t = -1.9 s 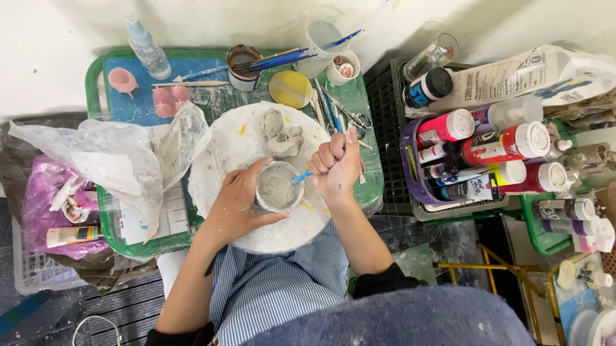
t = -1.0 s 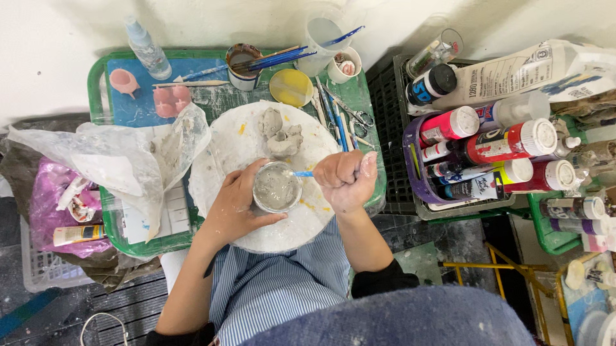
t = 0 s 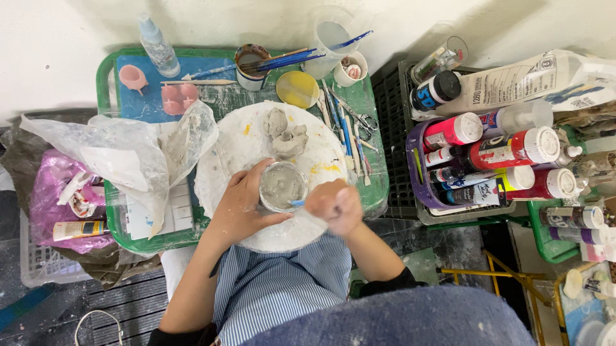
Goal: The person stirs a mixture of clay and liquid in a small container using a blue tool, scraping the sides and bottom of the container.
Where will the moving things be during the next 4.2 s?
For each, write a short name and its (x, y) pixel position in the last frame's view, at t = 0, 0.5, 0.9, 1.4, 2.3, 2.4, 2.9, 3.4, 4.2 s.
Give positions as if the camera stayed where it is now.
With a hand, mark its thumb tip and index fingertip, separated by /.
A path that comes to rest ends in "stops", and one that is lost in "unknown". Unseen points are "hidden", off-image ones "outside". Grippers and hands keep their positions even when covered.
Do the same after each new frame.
blue and white sculpting tool: (301, 203) (294, 204) (309, 198) (316, 195) (318, 178) (310, 185) (302, 181) (303, 184) hidden
right hand: (348, 193)/(341, 214) (299, 256)/(299, 250) (372, 214)/(345, 226) (385, 190)/(360, 207) (391, 176)/(362, 198) (380, 187)/(354, 209) (360, 169)/(342, 195) (365, 170)/(344, 198) (308, 154)/(300, 185)

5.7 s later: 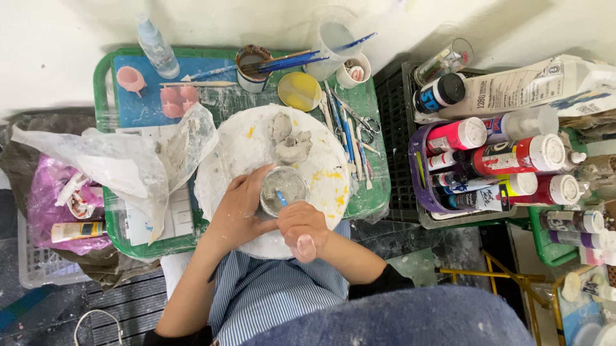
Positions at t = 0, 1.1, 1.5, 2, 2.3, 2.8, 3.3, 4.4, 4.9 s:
blue and white sculpting tool: (284, 202) (300, 184) (306, 178) (285, 170) (281, 174) (302, 186) (296, 185) (325, 196) (278, 187)
right hand: (299, 234)/(298, 241) (325, 172)/(314, 197) (353, 162)/(337, 186) (321, 120)/(315, 153) (287, 107)/(295, 141) (341, 163)/(329, 184) (333, 168)/(328, 191) (337, 176)/(331, 188) (278, 158)/(279, 165)

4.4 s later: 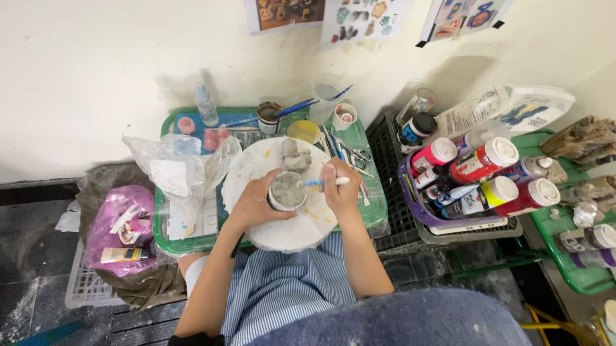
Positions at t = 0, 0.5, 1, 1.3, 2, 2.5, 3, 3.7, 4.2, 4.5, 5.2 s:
blue and white sculpting tool: (318, 183) (278, 181) (314, 179) (289, 173) (290, 156) (308, 183) (325, 171) (316, 201) (293, 232) (301, 187) (314, 172)
left hand: (293, 217)/(282, 169) (291, 216)/(273, 167) (291, 218)/(274, 167) (289, 221)/(272, 169) (293, 212)/(270, 163) (303, 207)/(275, 162) (303, 215)/(285, 169) (307, 222)/(291, 173) (288, 209)/(280, 168) (305, 220)/(284, 171) (302, 210)/(278, 165)
right hand: (325, 163)/(322, 177) (277, 154)/(278, 163) (333, 159)/(321, 178) (292, 147)/(290, 168) (278, 147)/(277, 144) (309, 175)/(313, 176) (333, 151)/(330, 168) (345, 183)/(332, 200) (276, 219)/(283, 218) (311, 156)/(303, 179) (310, 162)/(309, 168)

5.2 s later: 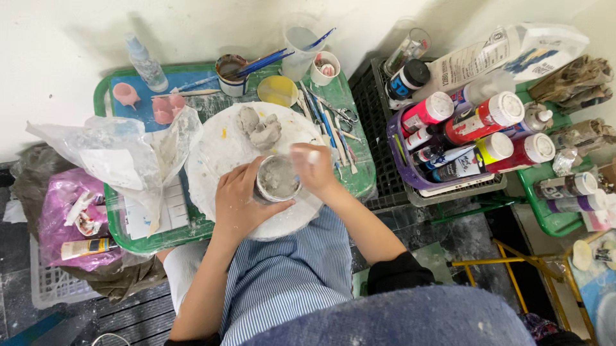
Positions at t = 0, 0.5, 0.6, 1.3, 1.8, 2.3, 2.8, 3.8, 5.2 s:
blue and white sculpting tool: (303, 163) (307, 185) (309, 183) (286, 170) (297, 174) (290, 166) (294, 176) (301, 194) (282, 163)
small round container of clay mixture: (278, 179) (276, 183) (278, 184) (273, 184) (276, 182) (276, 182) (278, 184) (284, 190) (275, 183)
left hand: (291, 204)/(263, 158) (289, 209)/(262, 162) (289, 210)/(263, 163) (286, 208)/(261, 161) (286, 210)/(259, 160) (287, 209)/(261, 161) (288, 207)/(260, 162) (296, 216)/(269, 171) (285, 209)/(259, 163)
right hand: (298, 153)/(298, 160) (339, 173)/(319, 182) (344, 167)/(323, 178) (274, 159)/(276, 171) (307, 148)/(304, 165) (335, 125)/(323, 157) (260, 128)/(282, 150) (332, 156)/(334, 183) (322, 132)/(316, 160)

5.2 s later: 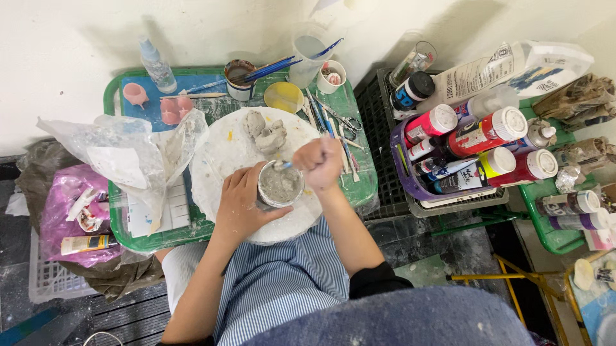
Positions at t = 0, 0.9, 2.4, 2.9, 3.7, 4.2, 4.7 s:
blue and white sculpting tool: (289, 164) hidden hidden (294, 173) (307, 180) (291, 182) (297, 168)
left hand: (289, 211)/(265, 163) (286, 213)/(264, 168) (301, 205)/(286, 179) (304, 207)/(277, 163) (299, 209)/(275, 164) stops
right hand: (331, 135)/(323, 162) (252, 163)/(266, 180) (263, 169)/(272, 187) (322, 128)/(320, 156) (345, 140)/(338, 166) (318, 148)/(314, 173) (325, 115)/(321, 147)

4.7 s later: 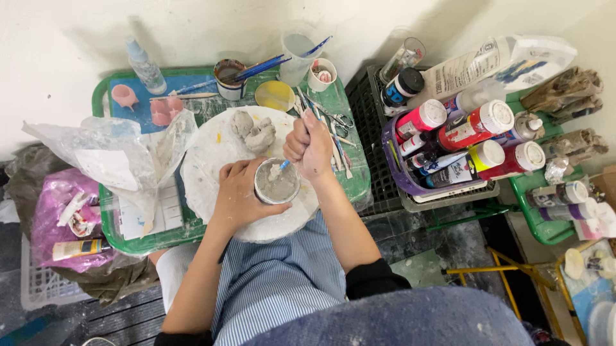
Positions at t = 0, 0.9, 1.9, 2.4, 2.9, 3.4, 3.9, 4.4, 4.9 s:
blue and white sculpting tool: (286, 164) (280, 169) (283, 165) (272, 175) (264, 170) (267, 184) (271, 200) (262, 229) (293, 168)
left hand: (287, 209)/(267, 160) (284, 211)/(266, 160) (283, 213)/(267, 162) (283, 214)/(266, 163) (282, 210)/(263, 169) (282, 210)/(266, 169) (272, 207)/(264, 159) (269, 191)/(266, 160) (285, 212)/(266, 164)
right hand: (311, 110)/(309, 143) (310, 126)/(308, 154) (321, 118)/(316, 150) (297, 137)/(300, 165) (260, 116)/(273, 145) (215, 132)/(230, 157) (270, 231)/(274, 234) (244, 221)/(245, 224) (324, 131)/(323, 158)

